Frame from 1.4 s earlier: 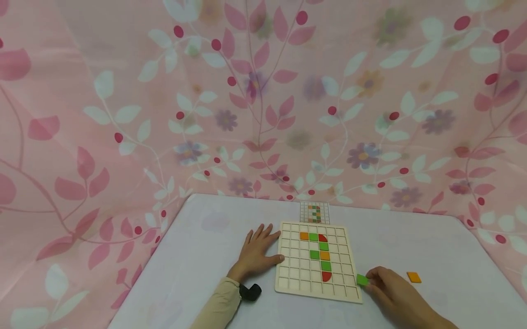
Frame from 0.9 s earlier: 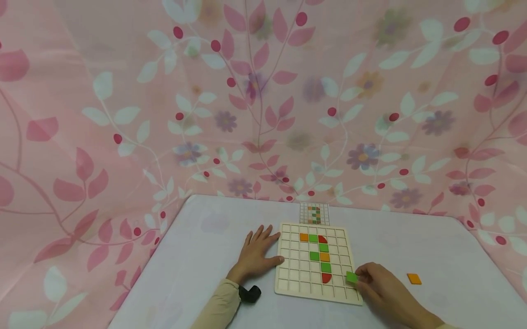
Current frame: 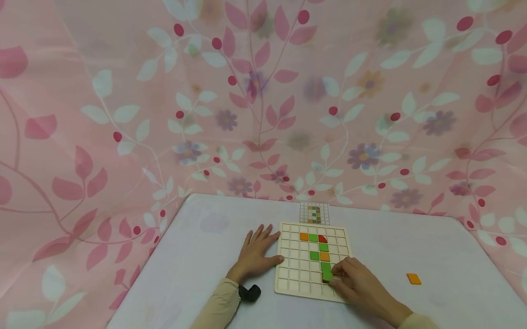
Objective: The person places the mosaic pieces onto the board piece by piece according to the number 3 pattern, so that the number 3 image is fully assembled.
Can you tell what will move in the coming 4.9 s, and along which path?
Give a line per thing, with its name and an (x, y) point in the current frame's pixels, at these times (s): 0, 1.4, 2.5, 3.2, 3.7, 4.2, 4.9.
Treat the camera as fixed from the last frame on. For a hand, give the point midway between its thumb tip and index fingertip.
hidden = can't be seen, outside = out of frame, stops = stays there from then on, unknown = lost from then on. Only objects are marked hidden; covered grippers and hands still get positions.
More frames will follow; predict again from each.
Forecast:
green square mosaic tile: (328, 276) (316, 277) stops
right hand: (329, 280) (318, 281) (318, 280) (375, 268) (410, 274) (416, 280) (418, 286)

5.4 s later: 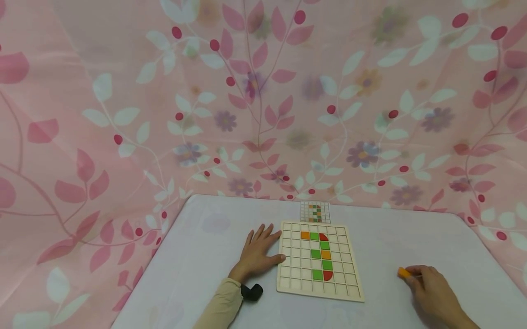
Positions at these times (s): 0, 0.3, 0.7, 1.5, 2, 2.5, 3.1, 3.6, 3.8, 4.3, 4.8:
orange square mosaic tile: (404, 273) (391, 273) (379, 271) (349, 267) (334, 267) (318, 270) (309, 274) stops
right hand: (409, 275) (395, 275) (382, 273) (351, 271) (335, 270) (319, 273) (308, 278) (307, 277) (306, 277) (304, 276) (302, 277)

